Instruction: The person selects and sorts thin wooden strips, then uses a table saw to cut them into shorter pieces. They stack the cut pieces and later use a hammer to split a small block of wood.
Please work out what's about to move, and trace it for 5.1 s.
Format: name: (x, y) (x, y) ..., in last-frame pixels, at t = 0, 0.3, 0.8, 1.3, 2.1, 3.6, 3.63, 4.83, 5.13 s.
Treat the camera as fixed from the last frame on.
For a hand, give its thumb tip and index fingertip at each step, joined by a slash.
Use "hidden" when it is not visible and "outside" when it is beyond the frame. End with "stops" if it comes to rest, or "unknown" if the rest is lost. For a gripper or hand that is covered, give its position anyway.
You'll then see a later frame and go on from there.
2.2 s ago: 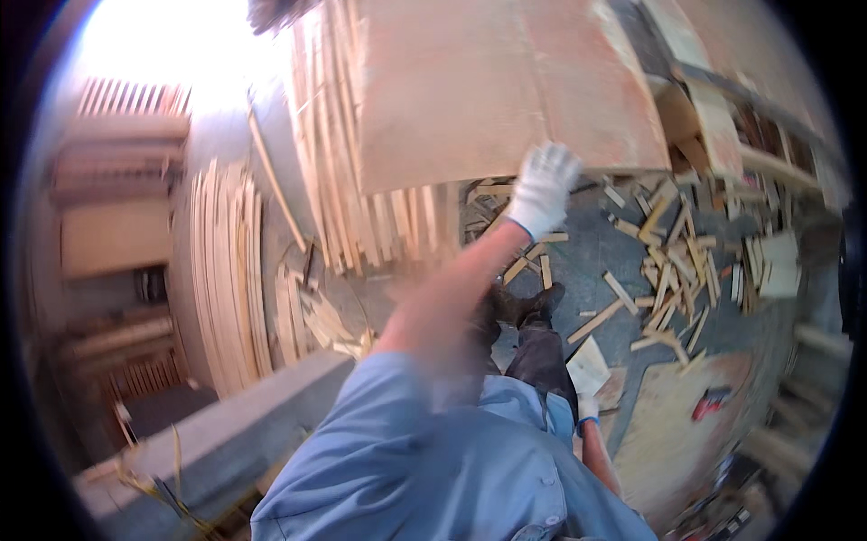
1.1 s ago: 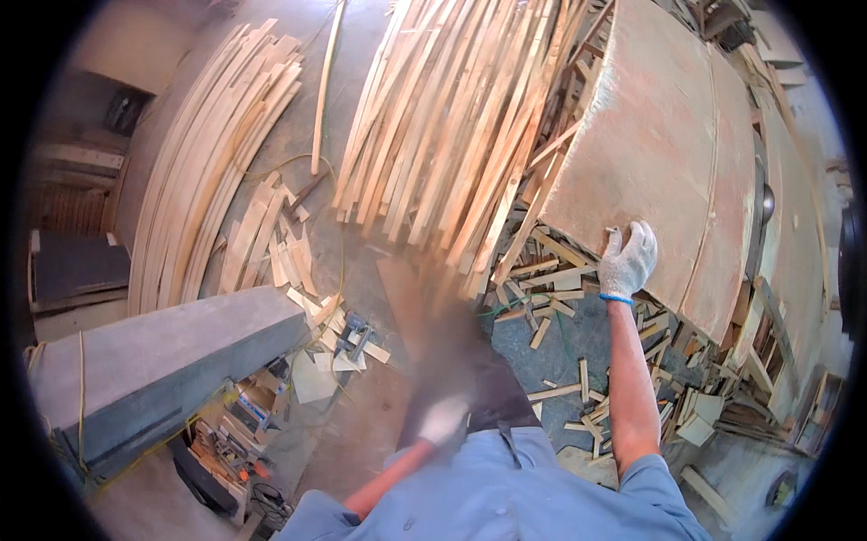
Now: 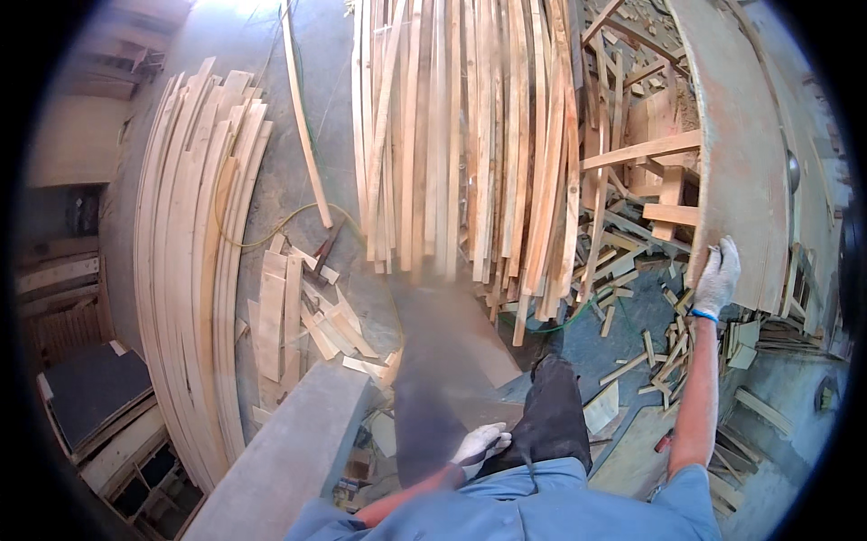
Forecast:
wooden strip with reddish bark patches: hidden hidden (401, 173) (401, 173) (416, 179) (431, 206) (431, 205) (417, 195) (421, 190)
left hand: (499, 430)/(506, 427) (466, 408)/(475, 407) (416, 276)/(414, 276) (413, 235)/(401, 237) (426, 223)/(424, 222) (434, 212)/(440, 205) (433, 212)/(441, 204) (444, 210)/(449, 208) (447, 203)/(451, 207)
right hand: (716, 249)/(723, 242) (727, 253)/(731, 244) (456, 273)/(454, 263) (418, 262)/(420, 261) (403, 255)/(409, 257) (433, 240)/(430, 229) (434, 241)/(430, 229) (439, 238)/(438, 234) (446, 235)/(443, 234)

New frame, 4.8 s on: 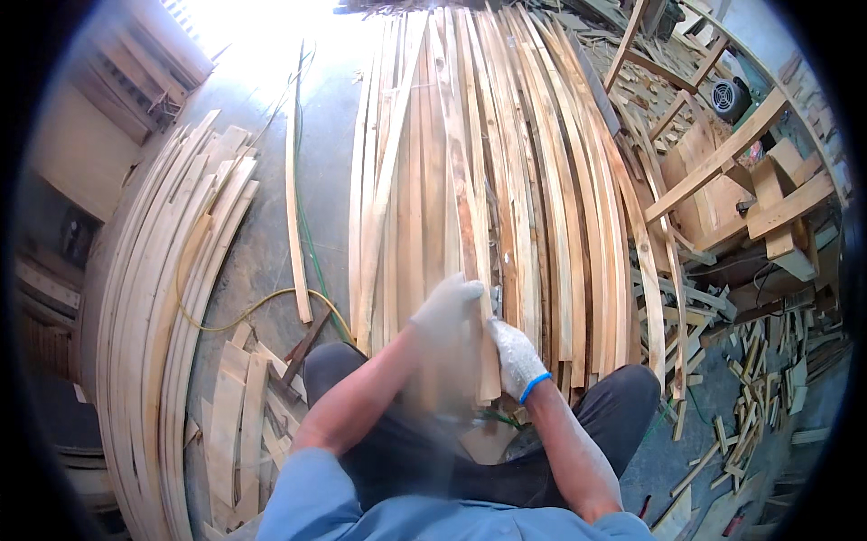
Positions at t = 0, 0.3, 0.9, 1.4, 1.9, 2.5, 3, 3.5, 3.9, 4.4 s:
long pale wooden strip: (386, 169) (386, 169) (386, 169) (389, 163) (435, 168) hidden hidden hidden hidden hidden
left hand: (484, 287)/(489, 287) (487, 277)/(493, 286) (457, 270)/(462, 278) (379, 309)/(358, 297) (447, 293)/(437, 292) (451, 309)/(438, 306) (460, 305)/(450, 310) (450, 304)/(444, 311) (400, 290)/(402, 283) (403, 311)/(400, 288)
right hand: (478, 330)/(474, 327) (487, 327)/(480, 329) (451, 348)/(456, 347) (428, 369)/(423, 364) (445, 353)/(450, 347) (475, 339)/(490, 345) (493, 336)/(494, 352) (486, 337)/(491, 359) (485, 344)/(488, 361) (495, 345)/(492, 359)

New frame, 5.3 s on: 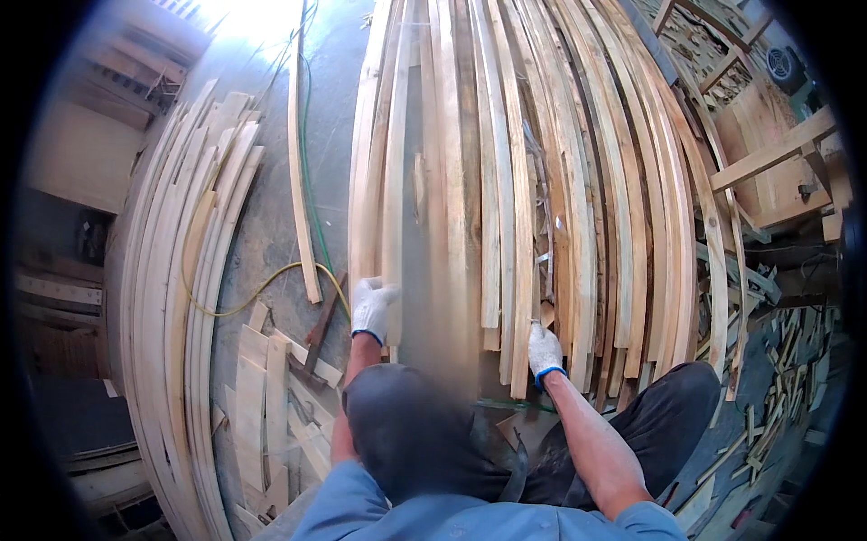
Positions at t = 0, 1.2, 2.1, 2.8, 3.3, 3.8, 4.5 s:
bundle of long wooden strips: hidden (507, 146) (522, 115) (502, 117) (453, 139) (452, 146) (470, 144)
shorter pale wooden strip: (394, 183) (371, 185) stops
left hand: (394, 288)/(386, 282) (451, 266)/(449, 255) (425, 288)/(416, 290) (476, 283)/(474, 274) (469, 290)/(473, 285) (493, 306)/(492, 296) (493, 280)/(493, 276)
right hand: (534, 320)/(530, 335) (553, 296)/(523, 313) (578, 278)/(565, 281) (534, 302)/(527, 297) (465, 352)/(472, 344) (482, 321)/(486, 316) (497, 329)/(500, 316)

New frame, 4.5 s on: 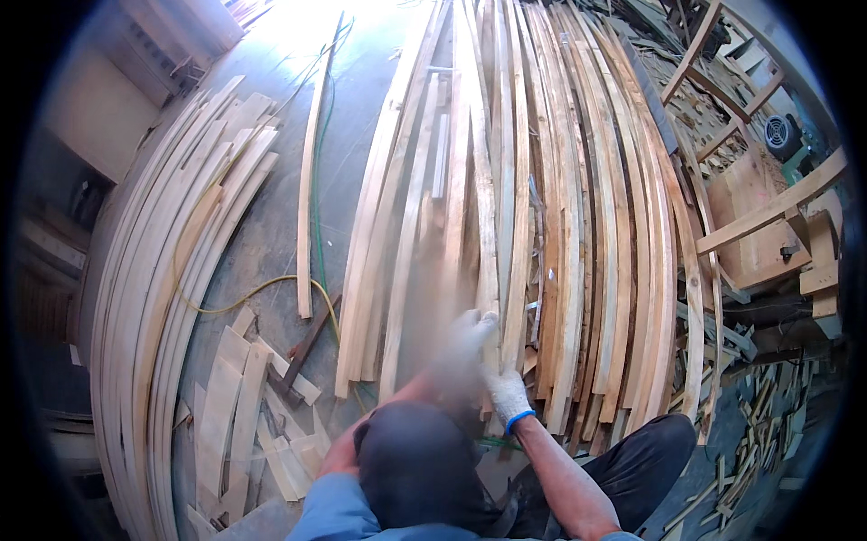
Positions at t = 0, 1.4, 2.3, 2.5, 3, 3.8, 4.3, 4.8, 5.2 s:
bundle of long wooden strips: (484, 189) (562, 183) (572, 190) (564, 191) (576, 187) (570, 186) (590, 180) (542, 177) (506, 172)
rough-edged wooden strip: hidden (474, 207) (522, 211) (522, 211) (522, 211) (522, 211) (522, 211) (522, 211) hidden
smooth long wooden strip: hidden hidden hidden hidden hidden (427, 184) (382, 166) (385, 167) hidden
left hand: (487, 320)/(486, 317) (501, 327)/(492, 331) (464, 325)/(446, 320) (458, 318)/(451, 327) (461, 311)/(455, 316) (414, 302)/(425, 303) (377, 322)/(353, 320) (365, 299)/(390, 311) (492, 325)/(478, 327)
right hand: (483, 368)/(486, 356) (609, 357)/(596, 364) (606, 355)/(598, 362) (603, 356)/(595, 364) (614, 352)/(601, 359) (614, 349)/(591, 358) (651, 342)/(618, 350) (570, 362)/(572, 363) (506, 397)/(519, 387)

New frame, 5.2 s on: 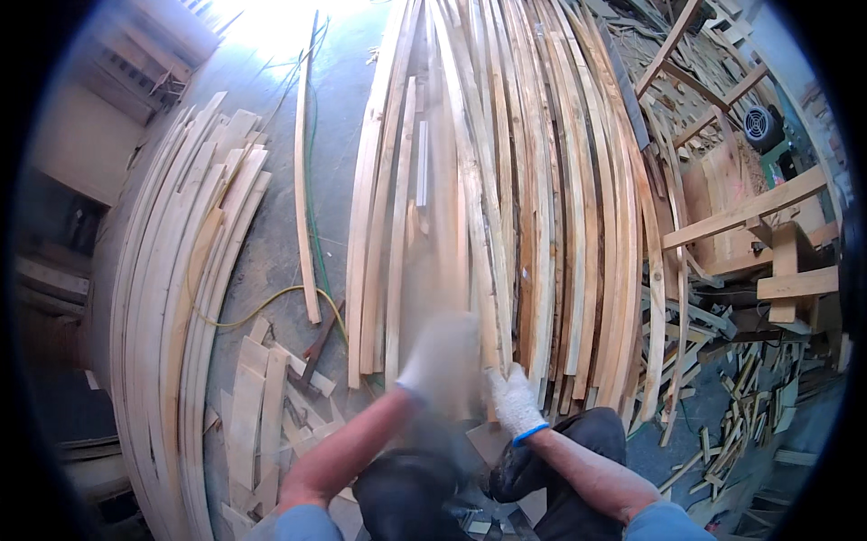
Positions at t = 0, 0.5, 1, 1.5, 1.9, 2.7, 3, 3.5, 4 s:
bundle of long wooden strips: (474, 196) (522, 203) (612, 312) (651, 313) (754, 182) hidden (842, 272) (821, 258) (824, 258)
left hand: (467, 328)/(458, 326) (571, 424)/(550, 415) (558, 372)/(594, 365) (697, 397)/(689, 373) unknown
right hand: (484, 382)/(495, 373) (544, 481)/(563, 457) unknown

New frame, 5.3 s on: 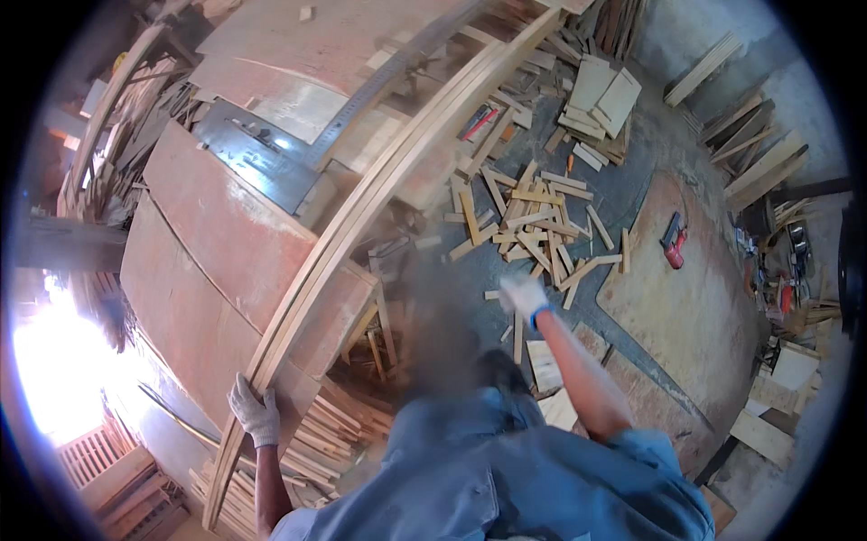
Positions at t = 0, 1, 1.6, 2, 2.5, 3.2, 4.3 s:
bundle of long wooden strips: (332, 250) (407, 154) (335, 218) (240, 256) (218, 275) (200, 262) (198, 259)
left hand: (268, 396)/(239, 379) (358, 259)/(328, 215) (344, 262)/(321, 229) (228, 340)/(208, 318) (206, 349)/(190, 330) (186, 333)/(172, 312) (181, 330)/(173, 316)
right hand: (502, 281)/(501, 290) (510, 40)/(490, 50) (438, 92)/(434, 78) (261, 177)/(278, 164) (231, 207)/(243, 200) (218, 195)/(229, 191) (200, 201)/(214, 191)

